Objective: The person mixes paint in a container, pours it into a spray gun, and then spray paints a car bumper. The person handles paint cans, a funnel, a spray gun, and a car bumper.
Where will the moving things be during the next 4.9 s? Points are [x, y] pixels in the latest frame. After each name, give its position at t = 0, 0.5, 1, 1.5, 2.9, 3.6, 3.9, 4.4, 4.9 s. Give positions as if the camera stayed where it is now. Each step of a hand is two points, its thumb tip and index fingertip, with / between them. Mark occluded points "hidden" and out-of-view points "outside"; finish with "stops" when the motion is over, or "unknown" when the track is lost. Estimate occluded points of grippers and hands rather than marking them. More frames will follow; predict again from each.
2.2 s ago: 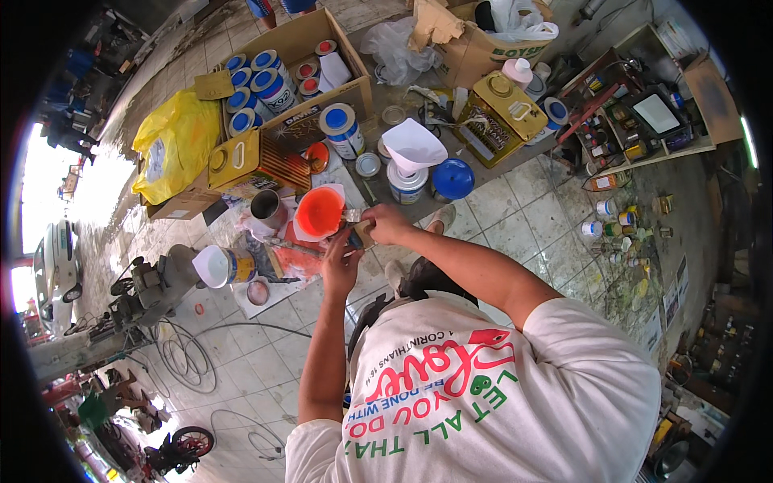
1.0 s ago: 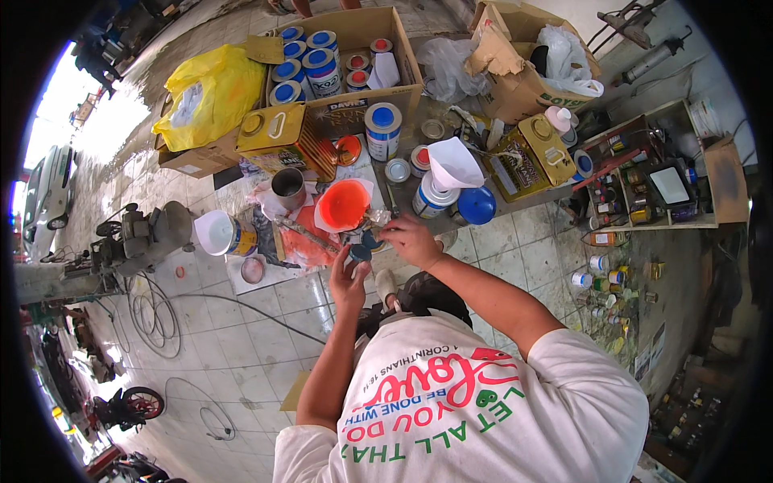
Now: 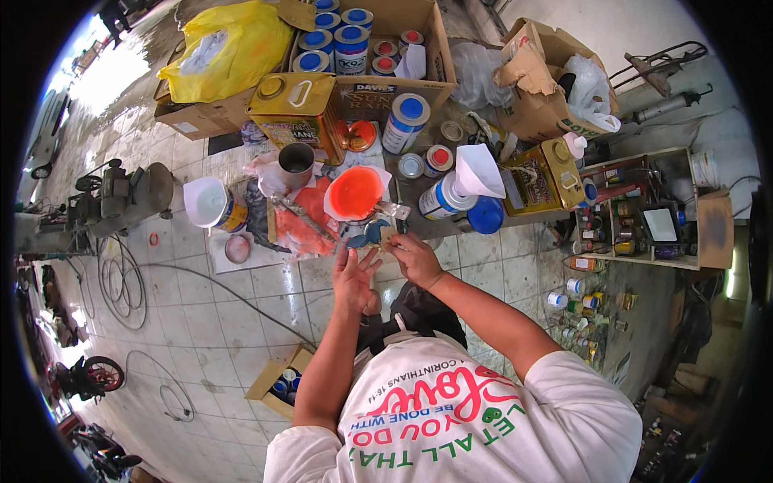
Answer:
small flat metal scraper: [388, 238] [391, 254] [409, 230] [403, 228] hidden hidden hidden hidden hidden
left hand: [352, 250]/[351, 237] [354, 250]/[352, 239] [349, 255]/[338, 241] [355, 259]/[339, 232] [312, 262]/[318, 240] [303, 205]/[305, 212] [308, 204]/[297, 201] [300, 213]/[284, 207] [294, 339]/[283, 336]
right hand: [400, 257]/[387, 246] [406, 261]/[403, 258] [418, 231]/[418, 230] [400, 222]/[398, 217] [314, 255]/[311, 255] [368, 279]/[370, 274] [362, 276]/[364, 269] [409, 74]/[407, 72] [406, 81]/[409, 82]

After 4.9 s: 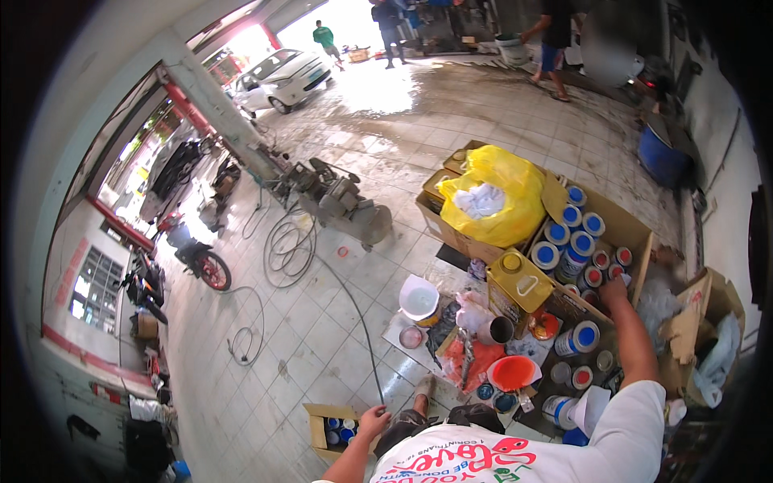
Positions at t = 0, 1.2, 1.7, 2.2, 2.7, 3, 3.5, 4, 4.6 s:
spray gun with metal cup: [481, 338] [481, 338] [481, 338] [481, 338] [481, 338] [490, 336] [455, 349] [446, 351] [438, 355]
white paper cone strainer: [621, 281] [621, 282] [625, 281] [630, 266] [636, 282] [567, 327] [477, 341] [470, 339] [468, 344]
left hand: [392, 412]/[386, 402] [379, 409]/[374, 397] [378, 407]/[373, 395] [378, 387]/[375, 378] [462, 356]/[460, 343] [486, 343]/[469, 319] [451, 357]/[452, 333] [443, 357]/[442, 334] [442, 355]/[443, 335]
right hand: [607, 292]/[609, 292] [612, 300]/[613, 300] [613, 295]/[616, 293] [625, 276]/[628, 270] [637, 284]/[639, 287] [567, 337]/[574, 340] [461, 371]/[468, 368] [459, 373]/[464, 362] [450, 365]/[455, 359]

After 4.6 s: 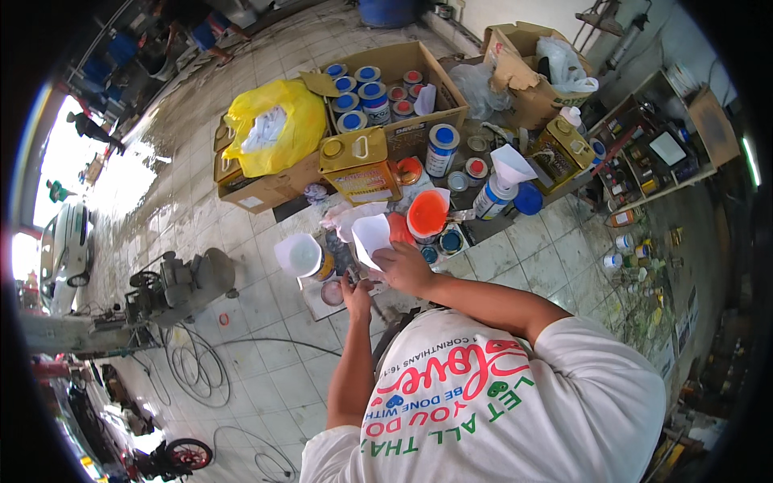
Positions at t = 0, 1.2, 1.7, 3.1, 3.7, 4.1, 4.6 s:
small can of blue paint: [451, 242] [451, 242] [449, 243] [414, 238] [404, 227] [389, 213] [382, 207]
spray gun with metal cup: [365, 279] [389, 281] [392, 289] [378, 288] [378, 291] [378, 293] [370, 304]
white paper cone strainer: [372, 239] [392, 247] [388, 253] [398, 247] [387, 238] [378, 230] [362, 231]
left hand: [368, 280]/[349, 270] [388, 271]/[386, 256] [384, 274]/[381, 256] [402, 262]/[372, 221] [395, 257]/[381, 226] [393, 251]/[376, 227] [381, 252]/[361, 228]
right hand: [382, 270]/[378, 262] [437, 273]/[440, 252] [439, 254]/[457, 233] [424, 252]/[416, 223] [418, 239]/[399, 211] [408, 213]/[377, 193] [402, 208]/[364, 189]

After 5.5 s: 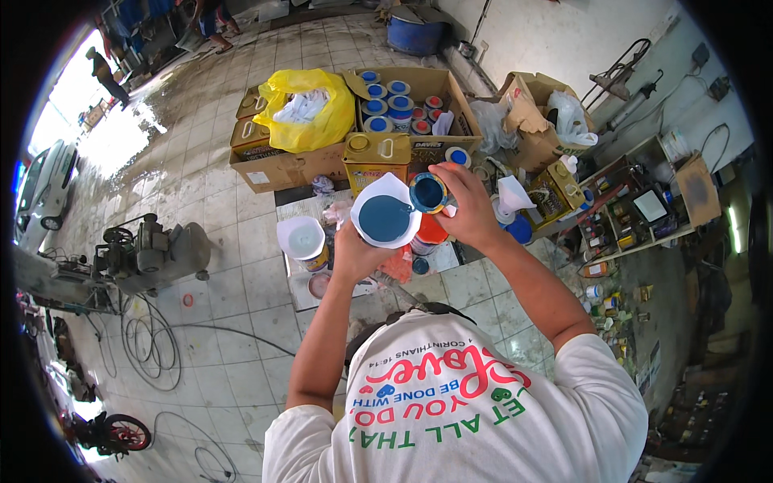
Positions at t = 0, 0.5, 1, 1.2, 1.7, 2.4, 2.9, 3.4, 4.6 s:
small can of blue paint: [429, 193] [437, 205] [449, 204] [459, 199] [437, 207] [424, 198] [408, 192] [421, 203] [453, 274]
spray gun with metal cup: [393, 284] [389, 284] hidden hidden hidden hidden [399, 286] [399, 289] [375, 277]
white paper cone strainer: [385, 214] [386, 216] [378, 218] [378, 223] [382, 231] [388, 228] [386, 227] [382, 227] [350, 233]
left hand: [403, 239]/[384, 212] [401, 242]/[385, 217] [397, 244]/[379, 216] [396, 248]/[379, 218] [403, 253]/[386, 225] [411, 248]/[393, 222] [408, 246]/[388, 221] [405, 250]/[385, 221] [377, 254]/[361, 233]
right hand: [434, 209]/[432, 169] [438, 225]/[442, 183] [447, 236]/[448, 190] [451, 232]/[455, 184] [445, 227]/[435, 178] [440, 207]/[415, 177] [419, 198]/[392, 190] [432, 218]/[422, 179] [444, 288]/[455, 262]

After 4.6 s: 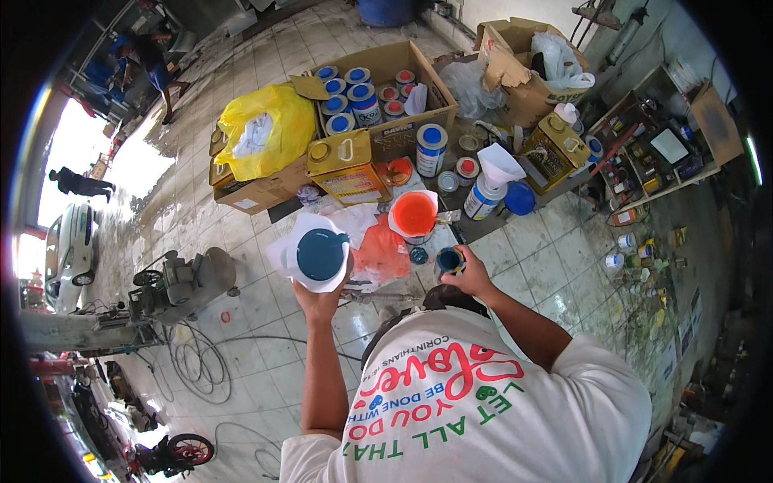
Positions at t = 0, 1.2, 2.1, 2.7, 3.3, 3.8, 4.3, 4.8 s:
small can of blue paint: [449, 262] [440, 242] stops
spray gun with metal cup: [350, 290] [349, 335] [332, 330] [320, 345] [315, 345] [317, 336] [316, 325] [315, 317]
white paper cone strainer: [318, 252] [295, 315] [275, 308] [267, 322] [262, 324] [263, 312] [261, 302] [263, 290]
gold rectangular thinner can: [345, 167] [348, 163] [271, 239] [263, 253] [254, 255] [254, 247] [259, 235] [259, 229]
left hand: [349, 266]/[329, 249] [323, 313]/[299, 310] [299, 305]/[275, 308] [288, 319]/[266, 322] [282, 320]/[260, 321] [283, 310]/[260, 312] [285, 302]/[262, 301] [287, 292]/[264, 291]
right hand: [443, 278]/[452, 247] [362, 179]/[362, 135] [317, 224]/[250, 188] [313, 235]/[239, 203] [307, 238]/[231, 202] [303, 230]/[229, 195] [314, 220]/[241, 176] [313, 214]/[244, 165]

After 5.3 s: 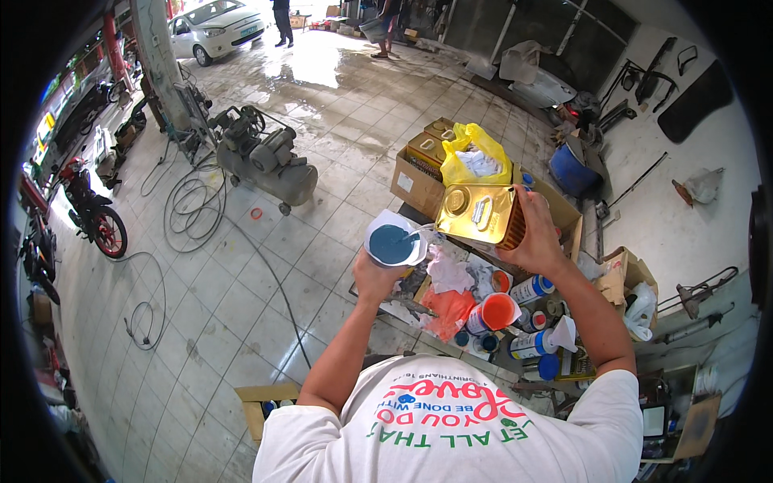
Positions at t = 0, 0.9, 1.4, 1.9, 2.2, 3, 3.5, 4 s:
spray gun with metal cup: [400, 297] [401, 297] [407, 296] [411, 297] [412, 299] [414, 312] [417, 302] [419, 303]
white paper cone strainer: [393, 242] [395, 242] [399, 244] [404, 246] stops
gold rectangular thinner can: [481, 215] [475, 217] [479, 216] [483, 217] [486, 220] [488, 223] [488, 227] [482, 235]
left hand: [406, 261]/[391, 242] [407, 263]/[392, 242] [410, 265]/[396, 245] [416, 266]/[401, 247] [417, 267]/[402, 249] [432, 268]/[417, 247] [426, 266]/[405, 244] [426, 271]/[413, 252]
right hand: [502, 246]/[519, 184] [496, 248]/[507, 186] [499, 247]/[506, 186] [502, 249]/[507, 187] [504, 251]/[510, 189] [505, 254]/[515, 198] [491, 239]/[515, 205] [484, 252]/[503, 226]

